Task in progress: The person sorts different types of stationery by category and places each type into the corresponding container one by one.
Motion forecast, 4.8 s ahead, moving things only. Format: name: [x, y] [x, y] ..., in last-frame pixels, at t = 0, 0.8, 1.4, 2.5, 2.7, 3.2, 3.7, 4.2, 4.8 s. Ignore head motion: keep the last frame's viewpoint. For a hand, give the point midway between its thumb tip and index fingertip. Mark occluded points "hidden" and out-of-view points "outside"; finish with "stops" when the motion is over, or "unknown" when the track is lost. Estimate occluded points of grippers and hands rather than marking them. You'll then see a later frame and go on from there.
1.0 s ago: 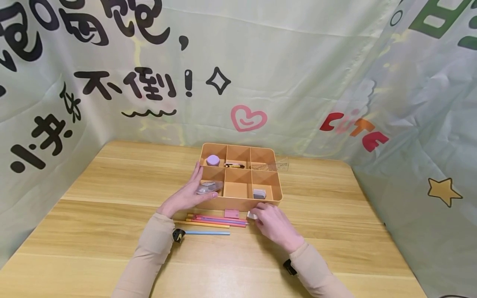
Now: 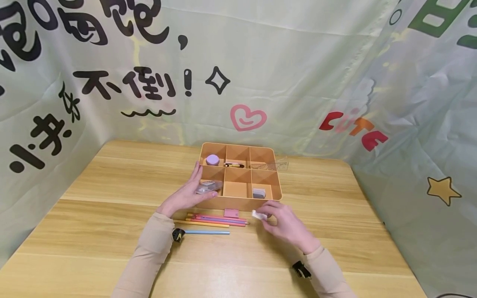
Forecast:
white eraser: [259, 215] [262, 179] hidden [262, 186] stops
right hand: [263, 218] [265, 182] [264, 188] [260, 196] [256, 206] [249, 221] [237, 221] [229, 224] [243, 224]

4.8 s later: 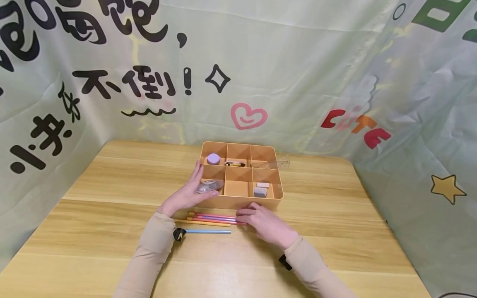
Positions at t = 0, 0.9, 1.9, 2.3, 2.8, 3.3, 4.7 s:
right hand: [244, 223] [270, 222] [272, 220] [280, 221] [285, 216] [297, 195] [266, 191]

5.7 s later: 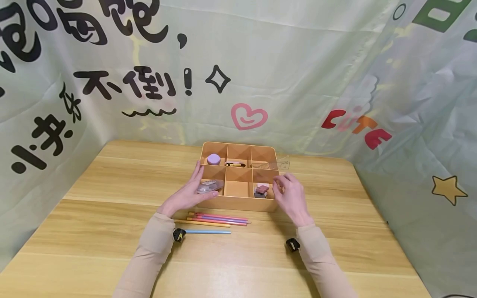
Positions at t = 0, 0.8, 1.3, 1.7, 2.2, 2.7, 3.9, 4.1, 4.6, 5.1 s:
blue pencil: [206, 232] [206, 232] [206, 232] [206, 232] [206, 232] [206, 232] [205, 232] [206, 229] [209, 219] [214, 213]
left hand: [213, 179] [214, 178] [218, 176] [225, 193] [207, 231] [195, 236] [193, 232] [193, 230] [199, 225] [205, 221]

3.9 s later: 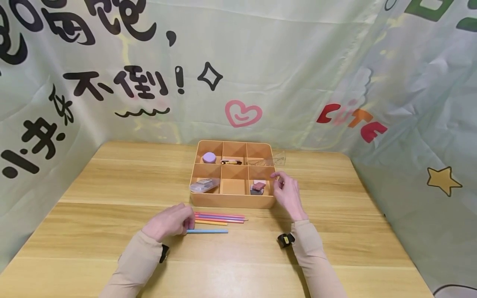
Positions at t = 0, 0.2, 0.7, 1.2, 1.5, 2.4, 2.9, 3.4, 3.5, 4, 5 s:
blue pencil: [201, 231] [202, 229] [205, 218] [209, 212] [214, 206] [208, 172] [214, 180] [224, 180] [224, 180] [229, 185] [228, 188]
left hand: [189, 231] [189, 229] [195, 224] [201, 220] [204, 210] [195, 180] [205, 183] [222, 183] [223, 183] [227, 186] [234, 204]

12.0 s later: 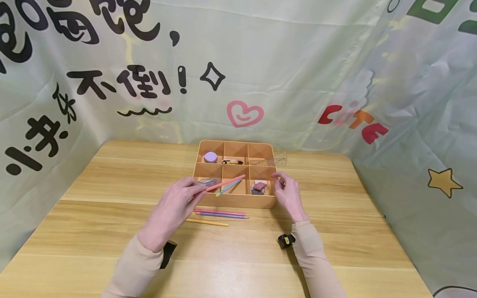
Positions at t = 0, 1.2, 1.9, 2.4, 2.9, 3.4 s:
coral red pencil: [218, 185] [236, 187] [234, 189] stops
left hand: [210, 194] [236, 190] [240, 199] [229, 225] [214, 221] [206, 220]

